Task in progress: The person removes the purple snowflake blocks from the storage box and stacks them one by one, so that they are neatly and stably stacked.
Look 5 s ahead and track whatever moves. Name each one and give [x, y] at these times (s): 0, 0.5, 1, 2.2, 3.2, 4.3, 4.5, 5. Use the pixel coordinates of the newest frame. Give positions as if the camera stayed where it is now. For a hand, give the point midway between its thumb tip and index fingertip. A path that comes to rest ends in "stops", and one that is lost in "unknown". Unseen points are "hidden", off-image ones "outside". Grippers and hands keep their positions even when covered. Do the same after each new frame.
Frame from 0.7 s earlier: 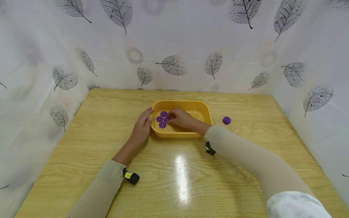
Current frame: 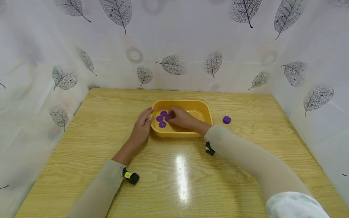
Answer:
purple snowflake block: [168, 118] [168, 118] [167, 117] [182, 107] [226, 110] [227, 118] stops
right hand: [168, 118] [166, 119] [165, 118] [181, 108] [225, 110] [227, 118] stops

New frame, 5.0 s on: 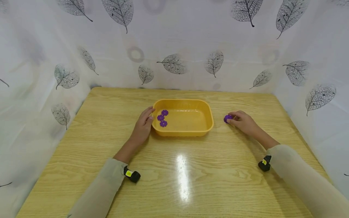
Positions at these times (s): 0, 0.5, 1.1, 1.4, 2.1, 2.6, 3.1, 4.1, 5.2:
right hand: [228, 117] [230, 107] [203, 100] [187, 104] [163, 117] [161, 122] stops

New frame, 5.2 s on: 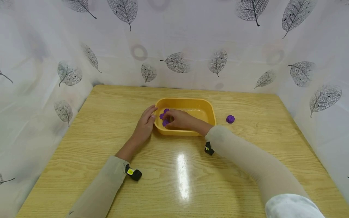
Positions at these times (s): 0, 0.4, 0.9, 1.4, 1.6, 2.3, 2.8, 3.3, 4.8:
purple snowflake block: [165, 123] [166, 122] [166, 122] [166, 118] [169, 114] [194, 105] [217, 104] [231, 111] [231, 117]
right hand: [163, 124] [163, 123] [163, 123] [164, 120] [167, 117] [193, 106] [215, 105] [229, 110] [230, 117]

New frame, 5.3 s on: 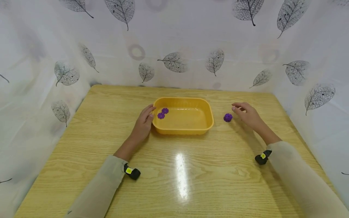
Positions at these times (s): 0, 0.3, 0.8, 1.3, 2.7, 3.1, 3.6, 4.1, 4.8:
purple snowflake block: [161, 116] [161, 116] [161, 116] [161, 116] [161, 116] [161, 116] [162, 115] [161, 115] [169, 108]
right hand: [233, 106] [224, 99] [192, 99] [170, 105] [160, 117] [161, 117] [160, 117] [160, 117] [168, 109]

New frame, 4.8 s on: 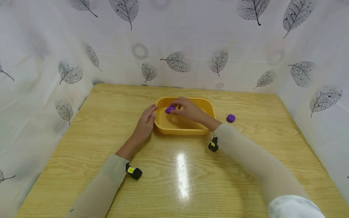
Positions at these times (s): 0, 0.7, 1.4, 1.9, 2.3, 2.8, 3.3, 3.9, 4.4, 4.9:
purple snowflake block: [172, 108] [212, 101] [232, 110] [232, 115] stops
right hand: [171, 109] [210, 102] [231, 110] [232, 115] [231, 116] [232, 116] [233, 114] [228, 99] [199, 98] [177, 105]

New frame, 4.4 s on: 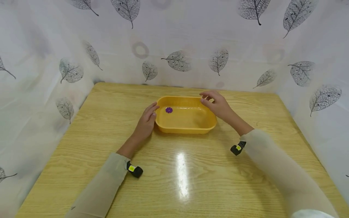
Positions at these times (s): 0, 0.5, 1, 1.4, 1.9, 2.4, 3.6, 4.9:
purple snowflake block: [169, 110] [169, 110] [169, 110] [170, 111] [172, 112] [171, 112] [172, 108] [216, 104]
right hand: [200, 98] [177, 104] [169, 110] [168, 112] [170, 114] [168, 114] [170, 110] [214, 104]

